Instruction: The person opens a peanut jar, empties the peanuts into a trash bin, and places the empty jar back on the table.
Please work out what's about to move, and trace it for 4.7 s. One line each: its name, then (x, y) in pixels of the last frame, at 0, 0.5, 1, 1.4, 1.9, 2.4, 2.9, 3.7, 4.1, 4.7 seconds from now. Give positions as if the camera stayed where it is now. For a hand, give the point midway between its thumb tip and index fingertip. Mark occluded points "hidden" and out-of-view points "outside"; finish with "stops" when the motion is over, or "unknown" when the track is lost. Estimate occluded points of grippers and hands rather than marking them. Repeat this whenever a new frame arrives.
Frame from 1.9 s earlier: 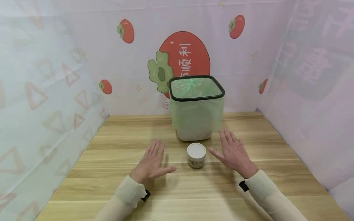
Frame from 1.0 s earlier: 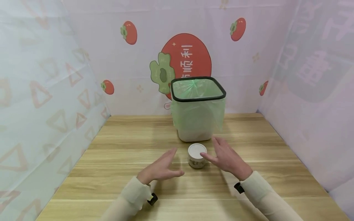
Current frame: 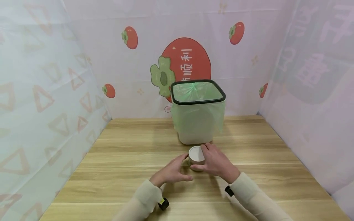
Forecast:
clear peanut jar: (196, 165) (196, 164) (195, 163) (194, 160) (191, 153) (191, 152) (193, 149) (192, 146) (194, 144) (192, 141)
white round jar lid: (197, 154) (197, 153) (196, 152) (195, 148) (191, 144) (192, 143) (193, 142) (193, 140) (194, 139) (192, 135)
left hand: (190, 165) (192, 163) (193, 161) (192, 157) (192, 152) (192, 150) (194, 148) (194, 146) (195, 145) (193, 141)
right hand: (194, 159) (194, 156) (194, 154) (193, 152) (190, 148) (189, 146) (191, 145) (190, 142) (190, 141) (188, 137)

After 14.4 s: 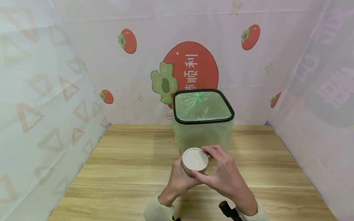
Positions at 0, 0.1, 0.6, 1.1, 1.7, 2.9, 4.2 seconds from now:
white round jar lid: (195, 159) (195, 159) (198, 162) (198, 163) (201, 162) (218, 153) (227, 164)
right hand: (194, 163) (195, 163) (189, 164) (187, 164) (189, 163) (208, 151) (217, 163)

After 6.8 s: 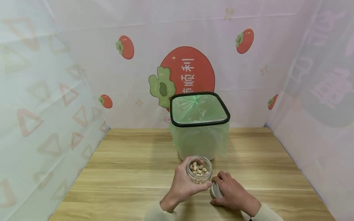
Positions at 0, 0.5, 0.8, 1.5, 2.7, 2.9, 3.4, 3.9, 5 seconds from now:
clear peanut jar: (199, 171) (196, 170) (191, 166) (183, 159) (177, 146) (177, 145) (178, 139) (174, 132) (162, 110)
left hand: (205, 172) (202, 172) (197, 169) (188, 161) (182, 148) (182, 147) (183, 141) (179, 135) (168, 111)
right hand: (208, 194) (209, 183) (211, 177) (221, 148) (224, 113) (223, 114) (224, 110) (221, 107) (222, 110)

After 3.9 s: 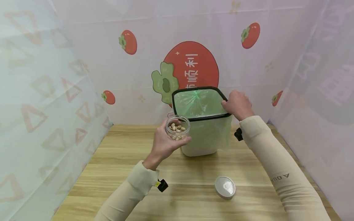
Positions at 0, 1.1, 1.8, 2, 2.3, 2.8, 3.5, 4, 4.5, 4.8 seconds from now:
clear peanut jar: (178, 129) (166, 107) (176, 98) (178, 96) (182, 96) (185, 97) (188, 98) stops
left hand: (183, 131) (172, 108) (179, 99) (181, 97) (184, 97) (186, 98) (187, 98) (187, 99) (187, 97) (188, 96)

